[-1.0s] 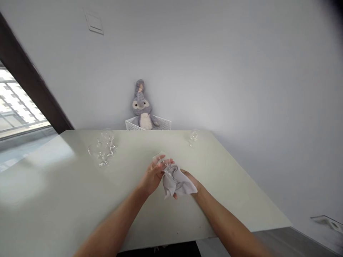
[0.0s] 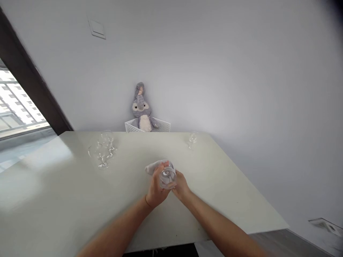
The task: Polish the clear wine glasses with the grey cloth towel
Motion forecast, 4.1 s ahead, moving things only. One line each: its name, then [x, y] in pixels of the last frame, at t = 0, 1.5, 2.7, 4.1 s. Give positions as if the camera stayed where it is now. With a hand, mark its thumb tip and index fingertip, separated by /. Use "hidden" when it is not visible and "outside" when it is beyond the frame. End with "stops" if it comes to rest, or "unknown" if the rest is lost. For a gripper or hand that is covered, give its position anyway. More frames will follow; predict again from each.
grey cloth towel: [159, 168] [166, 181] [167, 190] [162, 173]
clear wine glass: [168, 176] [197, 146] stops
clear wine glass: [97, 156] [97, 156] [104, 154] [157, 167]
left hand: [174, 183]/[164, 167] [167, 172]/[167, 165] [99, 157]/[106, 159] [160, 171]/[161, 160]
right hand: [170, 171]/[165, 171] [196, 151]/[197, 152] [156, 188]/[161, 179] [161, 178]/[159, 179]

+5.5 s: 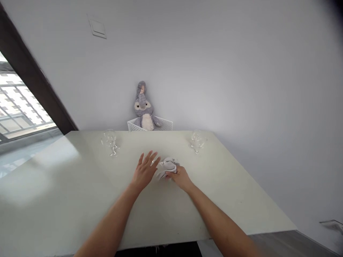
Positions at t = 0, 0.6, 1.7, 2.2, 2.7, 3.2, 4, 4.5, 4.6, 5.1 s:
grey cloth towel: [168, 168] [175, 156] [165, 159] [166, 171] [160, 164] [152, 190] [152, 190] [152, 190] [152, 190] [143, 193]
clear wine glass: [162, 166] [152, 156] [169, 162] [161, 165] [142, 161] [140, 155] [205, 153] stops
left hand: [158, 167]/[159, 161] [147, 163]/[146, 161] [163, 173]/[165, 168] [161, 166]/[157, 159] [143, 157]/[143, 160] [140, 156]/[134, 152] [151, 162]/[147, 155] [128, 159]/[124, 157] [123, 159]/[119, 158] [103, 152]/[109, 151]
right hand: [167, 172]/[166, 175] [174, 167]/[171, 159] [167, 168]/[165, 166] [164, 174]/[166, 162] [162, 179]/[156, 168] [161, 178]/[158, 175] [200, 157]/[200, 158] [210, 166]/[209, 164] [208, 165]/[207, 168] [150, 198]/[150, 189]

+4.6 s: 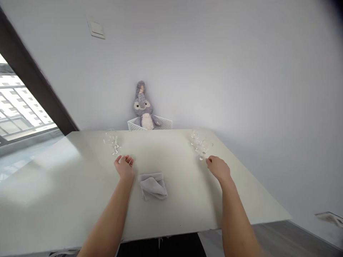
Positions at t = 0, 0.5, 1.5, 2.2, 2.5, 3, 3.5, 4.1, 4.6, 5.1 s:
grey cloth towel: [153, 186] [146, 189] [173, 167] [165, 173] [165, 172] [164, 179] [166, 178] [166, 173] [168, 173] [171, 167]
clear wine glass: [111, 144] [112, 146] [148, 152] [159, 157] [159, 159] [158, 160] [161, 160] [161, 163] [165, 162] [165, 164]
left hand: [125, 157]/[121, 156] [106, 151]/[111, 150] [145, 152]/[146, 151] [164, 165]/[164, 155] [163, 164]/[165, 155] [163, 164]/[165, 157] [163, 165]/[165, 158] [159, 160]/[165, 158] [162, 163]/[163, 158] [160, 166]/[159, 162]
right hand: [207, 161]/[206, 163] [153, 194]/[153, 185] [180, 156]/[183, 156] [170, 163]/[166, 167] [165, 171]/[164, 174] [165, 170]/[164, 174] [166, 168]/[165, 171] [163, 172]/[165, 173] [167, 166]/[168, 171] [172, 168]/[171, 170]

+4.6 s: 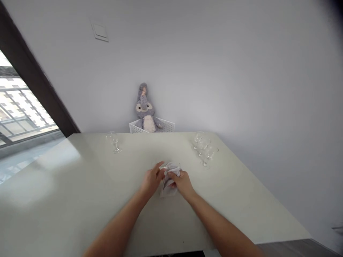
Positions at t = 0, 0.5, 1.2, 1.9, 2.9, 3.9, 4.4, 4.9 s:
grey cloth towel: [170, 180] [173, 173] [177, 168] [174, 169] [159, 181] [162, 190] [162, 190] [154, 181]
clear wine glass: [167, 169] [167, 171] [172, 172] [175, 162] [142, 159] [218, 165] stops
clear wine glass: [114, 143] [114, 143] [114, 143] [114, 143] [114, 143] [114, 143] [114, 143] [126, 144]
left hand: [164, 169]/[165, 163] [161, 173]/[161, 168] [168, 178]/[170, 171] [167, 174]/[171, 167] [144, 159]/[137, 156] [166, 171]/[164, 162] [136, 160]/[133, 157] unknown
right hand: [169, 173]/[170, 179] [175, 175]/[174, 177] [179, 164]/[174, 164] [173, 169]/[170, 166] [162, 185]/[159, 180] [211, 170]/[211, 174] [179, 195]/[178, 191] [152, 190]/[151, 187]

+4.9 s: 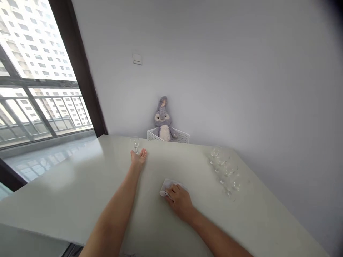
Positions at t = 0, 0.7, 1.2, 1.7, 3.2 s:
grey cloth towel: [169, 188] [180, 186] [181, 189] [182, 200] [185, 193]
clear wine glass: [147, 148] [163, 152] [172, 170] [177, 172] [184, 175]
right hand: [167, 196]/[165, 193] [190, 177]/[187, 180] [180, 185]/[177, 178] [182, 183]/[177, 183] [191, 174]/[190, 182]

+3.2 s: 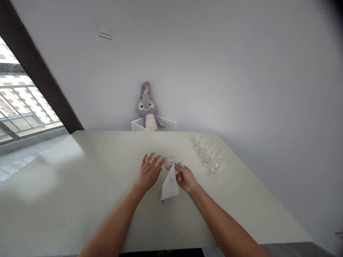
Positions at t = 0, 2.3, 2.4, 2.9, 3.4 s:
grey cloth towel: [171, 181] [174, 174] [171, 180] [175, 168] [173, 175]
clear wine glass: [169, 164] [178, 156] [168, 161] [148, 163] [158, 167]
left hand: [160, 166]/[165, 159] [164, 167]/[165, 161] [165, 166]/[162, 158] [151, 157]/[150, 157] [167, 172]/[158, 160]
right hand: [176, 163]/[176, 170] [173, 166]/[172, 168] [170, 170]/[169, 170] [176, 164]/[176, 165] [174, 165]/[169, 166]

